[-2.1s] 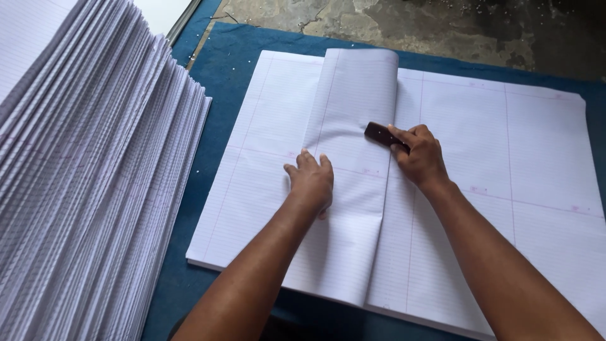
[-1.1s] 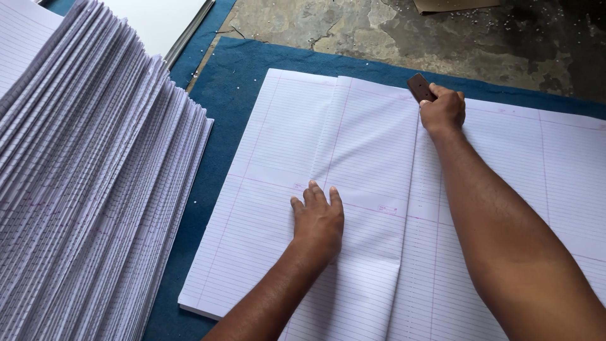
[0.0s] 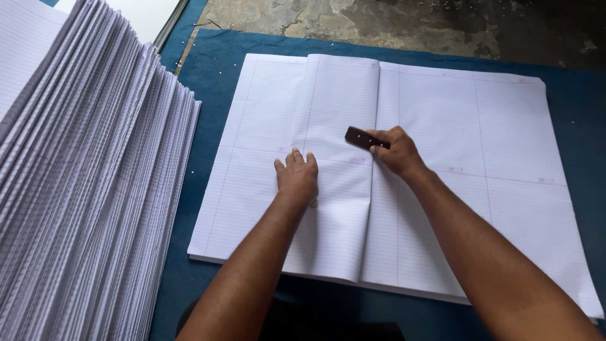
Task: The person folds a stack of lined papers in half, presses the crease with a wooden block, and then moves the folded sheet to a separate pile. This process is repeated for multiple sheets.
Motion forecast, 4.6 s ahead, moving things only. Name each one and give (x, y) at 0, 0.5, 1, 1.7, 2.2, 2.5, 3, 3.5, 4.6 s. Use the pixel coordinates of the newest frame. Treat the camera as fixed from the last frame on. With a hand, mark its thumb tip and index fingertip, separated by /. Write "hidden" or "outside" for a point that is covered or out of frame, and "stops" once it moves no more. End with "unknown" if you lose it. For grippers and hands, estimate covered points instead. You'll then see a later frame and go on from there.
dark wooden block: (366, 140) (365, 202) (361, 239) (364, 244) (364, 275) (363, 288) (439, 231) (587, 235) outside
left hand: (313, 202)/(309, 152) (306, 183)/(309, 164) (310, 176)/(307, 161) (308, 176)/(308, 165) (307, 183)/(310, 166) (302, 187)/(309, 175) (306, 189)/(309, 181) (353, 213)/(335, 190) (354, 199)/(347, 167)
right hand: (372, 150)/(368, 133) (369, 202)/(360, 186) (372, 233)/(356, 220) (370, 236)/(356, 220) (371, 261)/(354, 250) (372, 273)/(353, 264) (437, 227)/(427, 207) (576, 226)/(580, 211) (464, 197)/(467, 182)

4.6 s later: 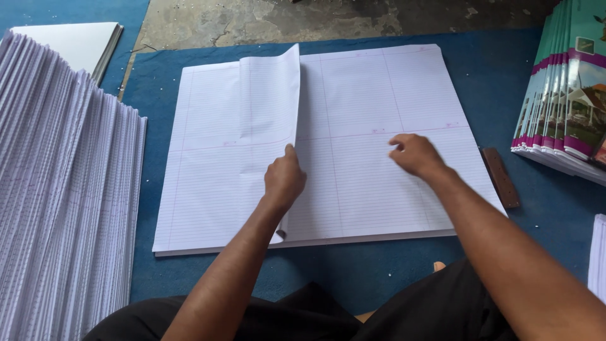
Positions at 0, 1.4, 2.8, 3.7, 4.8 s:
folded bundle of lined paper: (269, 144) (309, 147) outside outside outside
left hand: (295, 172)/(285, 147) (290, 176)/(274, 171) outside outside (117, 109)/(120, 109)
right hand: (390, 155)/(393, 143) (331, 179)/(344, 167) outside outside (244, 174)/(249, 153)

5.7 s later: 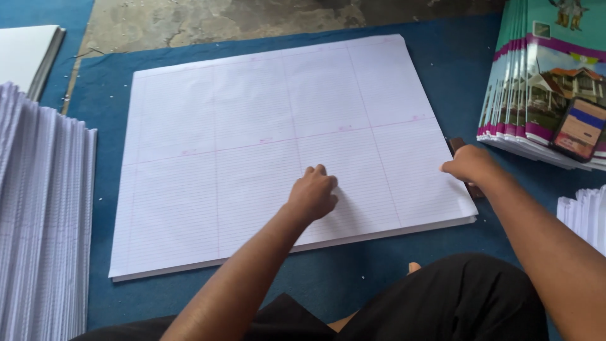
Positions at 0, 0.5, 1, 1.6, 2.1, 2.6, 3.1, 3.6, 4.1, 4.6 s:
bunch of large lined sheets: (284, 140) (284, 140) (284, 140) (284, 140) (298, 137) (289, 141) stops
left hand: (331, 198)/(332, 189) (400, 191)/(399, 180) (414, 188)/(414, 175) (417, 145)/(414, 145) (399, 122)/(396, 129) (370, 107)/(381, 113) (377, 101)/(379, 110) (409, 106)/(382, 107) (402, 114)/(374, 95) (412, 107)/(399, 107)
right hand: (440, 169)/(456, 169) (453, 180)/(463, 178) (457, 177)/(465, 174) (472, 202)/(474, 220) (444, 214)/(459, 221) (453, 220)/(472, 221) (451, 220)/(466, 222) (452, 221)/(463, 222) stops

